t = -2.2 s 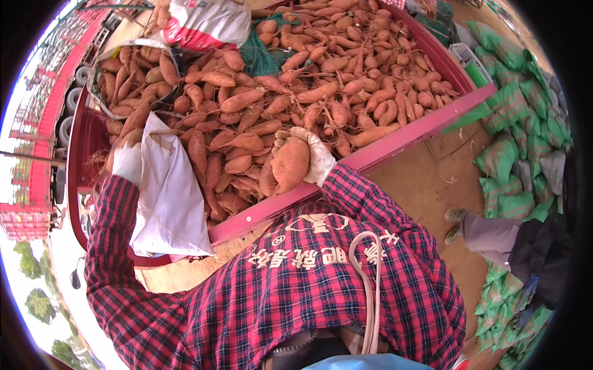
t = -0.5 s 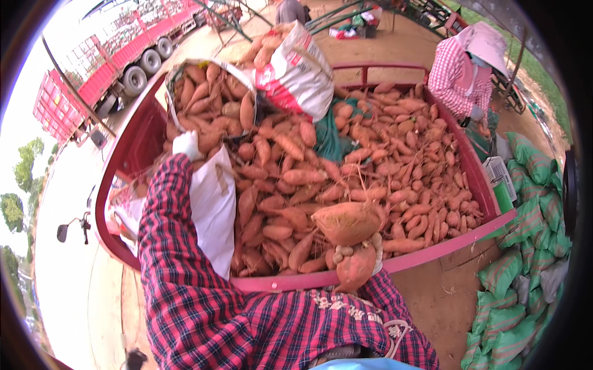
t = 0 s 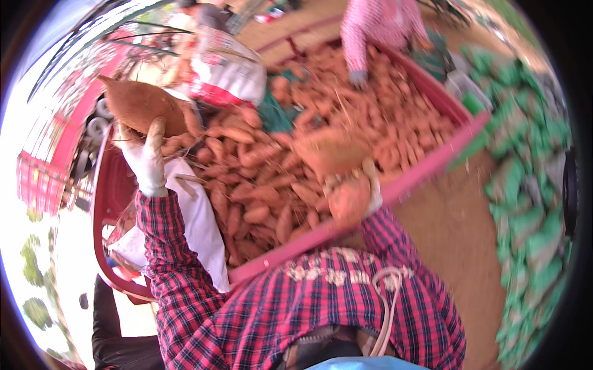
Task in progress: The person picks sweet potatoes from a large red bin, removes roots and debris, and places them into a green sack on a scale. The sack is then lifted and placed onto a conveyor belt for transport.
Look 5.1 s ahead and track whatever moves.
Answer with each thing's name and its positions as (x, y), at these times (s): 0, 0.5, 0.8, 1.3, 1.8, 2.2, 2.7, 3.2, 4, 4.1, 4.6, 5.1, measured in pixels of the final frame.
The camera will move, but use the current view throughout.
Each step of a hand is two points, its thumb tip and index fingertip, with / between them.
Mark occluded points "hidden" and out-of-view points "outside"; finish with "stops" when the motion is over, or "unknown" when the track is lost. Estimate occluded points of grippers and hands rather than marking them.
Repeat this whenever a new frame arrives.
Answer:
round sweet potato: (349, 201) (366, 220) (376, 258) hidden hidden hidden hidden hidden hidden hidden hidden hidden
large sweet potato with roots: (332, 151) (401, 174) hidden hidden hidden hidden hidden hidden hidden hidden hidden hidden
large pointed sweet potato: (144, 106) (400, 195) (414, 254) hidden hidden hidden hidden hidden hidden hidden hidden hidden
long reddish sweet potato: hidden hidden hidden hidden hidden hidden hidden hidden hidden hidden (394, 113) (406, 75)
left hand: (159, 120)/(138, 105) (378, 201)/(406, 171) (395, 249)/(427, 242) (381, 208)/(398, 196) (316, 148)/(313, 129) (318, 153)/(318, 136) (370, 152)/(367, 126) (376, 137)/(370, 129) (381, 130)/(374, 128) (382, 132)/(375, 128) (380, 132)/(372, 130) (305, 99)/(291, 91)
right hand: (368, 157)/(339, 159) (397, 196)/(388, 185) (392, 251)/(405, 245) (411, 252)/(410, 241) (383, 147)/(368, 147) (328, 153)/(329, 150) (360, 143)/(361, 140) (406, 117)/(404, 114) (408, 115)/(405, 114) (408, 118)/(404, 116) (398, 121)/(397, 112) (410, 68)/(398, 72)

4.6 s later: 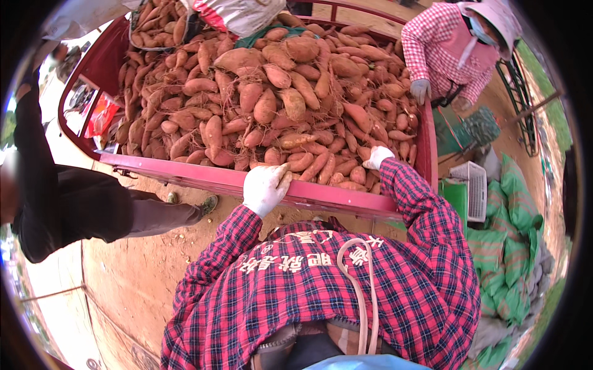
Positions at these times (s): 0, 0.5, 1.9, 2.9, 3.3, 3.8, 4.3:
long reddish sweet potato: (367, 154) (393, 141) (300, 245) (236, 300) hidden hidden hidden
plump sweet potato: hidden hidden (288, 192) (251, 309) hidden hidden hidden
round reddish sweet potato: hidden hidden hidden hidden hidden (237, 95) (242, 108)
left hand: (289, 176)/(287, 166) (255, 87)/(247, 70) (264, 215)/(290, 156) (222, 292)/(235, 300) (300, 107)/(317, 95) (168, 102)/(171, 90) (234, 119)/(240, 90)
right hand: (363, 165)/(374, 155) (402, 141)/(391, 130) (319, 233)/(312, 195) (236, 297)/(246, 296) (290, 302)/(294, 293) (282, 198)/(274, 178) (225, 167)/(233, 160)

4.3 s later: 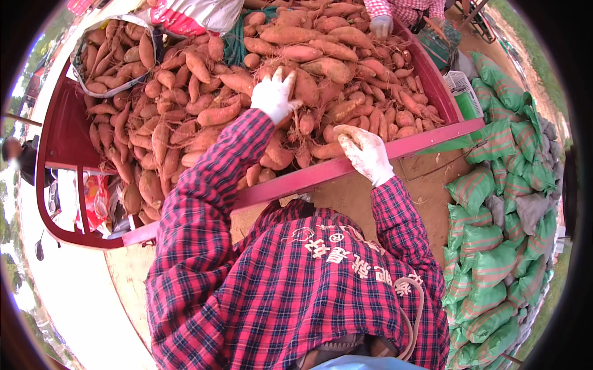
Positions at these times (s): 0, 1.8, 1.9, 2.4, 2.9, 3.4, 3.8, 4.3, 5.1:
round reddish sweet potato: (304, 87) (411, 228) (409, 233) (350, 287) hidden hidden hidden hidden hidden
large tan sweet potato: hidden (411, 138) (416, 164) (375, 289) hidden hidden hidden hidden hidden
oval sweet potato with pale spot: hidden hidden hidden hidden hidden (337, 97) (368, 155) (377, 166) (380, 173)
thick oblong sweet potato: hidden hidden hidden hidden (277, 82) (277, 82) (277, 82) (280, 84) (342, 162)
left hand: (297, 101)/(292, 71) (414, 125)/(421, 122) (421, 159)/(426, 145) (371, 276)/(383, 261) (365, 207)/(381, 194) (336, 112)/(333, 83) (323, 124)/(325, 103) (276, 100)/(269, 75) (293, 61)/(289, 40)
right hand: (341, 141)/(339, 132) (436, 221)/(424, 195) (434, 228)/(423, 203) (368, 295)/(372, 274) (373, 287)/(374, 276) (393, 175)/(385, 160) (388, 146)/(364, 138) (405, 163)/(367, 145) (410, 185)/(372, 149)

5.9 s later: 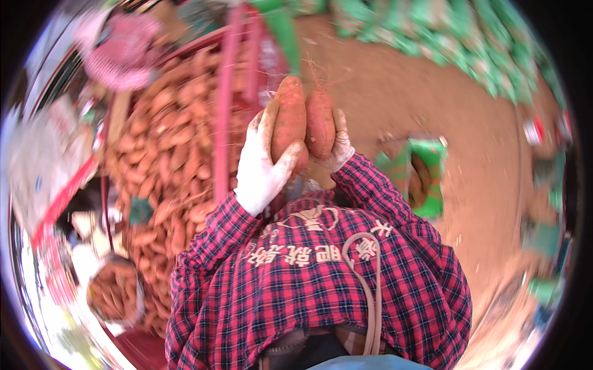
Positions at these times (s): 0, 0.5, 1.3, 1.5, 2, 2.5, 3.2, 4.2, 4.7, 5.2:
oval sweet potato with pale spot: (320, 122) (404, 175) hidden hidden hidden hidden hidden hidden hidden hidden
thick oblong sweet potato: (298, 159) (392, 160) hidden hidden hidden hidden hidden hidden hidden hidden
oblong sweet potato: (288, 118) (410, 154) hidden hidden hidden hidden hidden hidden hidden hidden
large orange sweet potato: hidden hidden hidden (145, 126) (188, 144) (233, 123) (226, 150) (236, 154) (242, 156) (321, 167)
long tapered sweet potato: hidden hidden (165, 109) (165, 109) (165, 109) (162, 111) (198, 191) (205, 175) (209, 167) (275, 172)
very large sweet potato: hidden hidden hidden hidden hidden hidden (214, 337) (235, 332) (129, 237) (289, 137)
left hand: (295, 144)/(268, 103) (371, 191)/(377, 167) (153, 139)/(135, 130) (157, 132)/(139, 122) (182, 164)/(165, 145) (176, 101)/(163, 86) (161, 185)/(165, 183) (228, 330)/(222, 333) (154, 250)/(136, 219) (293, 124)/(303, 107)
right hand: (337, 104)/(297, 107) (411, 175)/(393, 168) (209, 163)/(206, 154) (213, 167)/(214, 160) (196, 109)/(188, 135) (235, 89)/(231, 101) (227, 92)/(201, 119) unknown

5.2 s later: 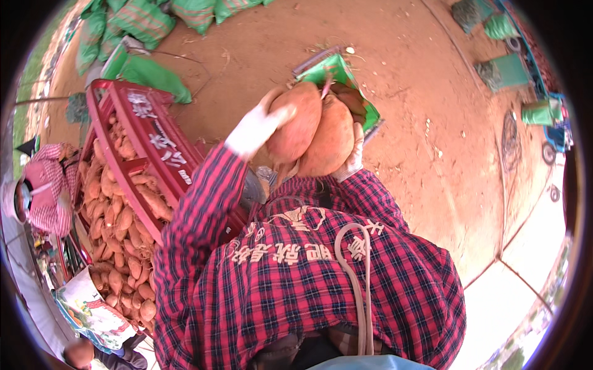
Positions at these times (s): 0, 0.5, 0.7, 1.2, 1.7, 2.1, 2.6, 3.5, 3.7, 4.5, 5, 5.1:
stout sweet potato: hidden hidden hidden (168, 330) (164, 316) (187, 261) (185, 247) (168, 233) (169, 219) (206, 180) (330, 141) (326, 128)
rounded sweet potato: hidden hidden hidden hidden hidden hidden (184, 276) (174, 257) (175, 246) (273, 163) (315, 131) hidden
curved sweet potato: hidden hidden hidden hidden hidden (156, 279) (156, 279) (156, 279) (163, 290) (177, 194) (325, 116) hidden
left hand: (294, 105)/(282, 90) (273, 138)/(263, 122) (229, 205)/(218, 187) (176, 311)/(167, 330) (169, 318)/(156, 323) (185, 275)/(173, 281) (178, 257)/(170, 257) (164, 270)/(157, 271) (163, 286)/(164, 302) (194, 211)/(165, 200) (284, 179)/(277, 150) (274, 182)/(268, 159)
right hand: (359, 121)/(327, 111) (306, 102)/(292, 104) (251, 100)/(238, 110) (187, 242)/(181, 241) (171, 240)/(172, 239) (178, 260)/(180, 251) (178, 250)/(177, 248) (144, 214)/(154, 238) (145, 199)/(152, 226) (192, 154)/(181, 168) (331, 136)/(321, 135) (327, 134)/(320, 132)

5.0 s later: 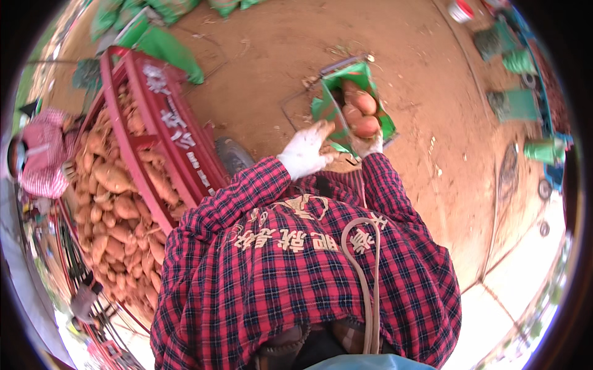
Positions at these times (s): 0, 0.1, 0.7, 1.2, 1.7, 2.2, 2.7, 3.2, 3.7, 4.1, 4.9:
stout sweet potato: (366, 127) (361, 114) hidden hidden hidden hidden hidden hidden hidden hidden hidden
slender sweet potato: hidden hidden (126, 231) (156, 233) (142, 262) (145, 212) (129, 207) hidden hidden hidden hidden
long tan sweet potato: (110, 248) (110, 248) (110, 248) (99, 254) (114, 212) (153, 184) (141, 177) (304, 111) hidden hidden hidden
thick reddish sweet potato: (130, 250) (130, 250) (130, 250) (130, 250) (130, 250) (112, 237) (120, 267) (280, 107) hidden hidden hidden
brownish sweet potato: hidden hidden hidden hidden hidden hidden hidden hidden hidden (148, 221) (159, 213)
left hand: (333, 154)/(328, 123) (322, 156)/(316, 131) (144, 216)/(123, 232) (179, 220)/(156, 231) (151, 259)/(149, 248) (121, 238)/(108, 236) (134, 271)/(116, 274) (288, 122)/(255, 93) (302, 154)/(298, 143) (178, 191)/(163, 184) (156, 230)/(140, 221)
right hand: (369, 121)/(357, 119) (362, 119)/(354, 117) (160, 172)/(158, 173) (111, 239)/(93, 231) (110, 201)/(114, 207) (146, 167)/(145, 172) (132, 151)/(129, 160) (312, 92)/(281, 94) (343, 124)/(340, 121) (269, 79)/(262, 83) (142, 190)/(151, 199)

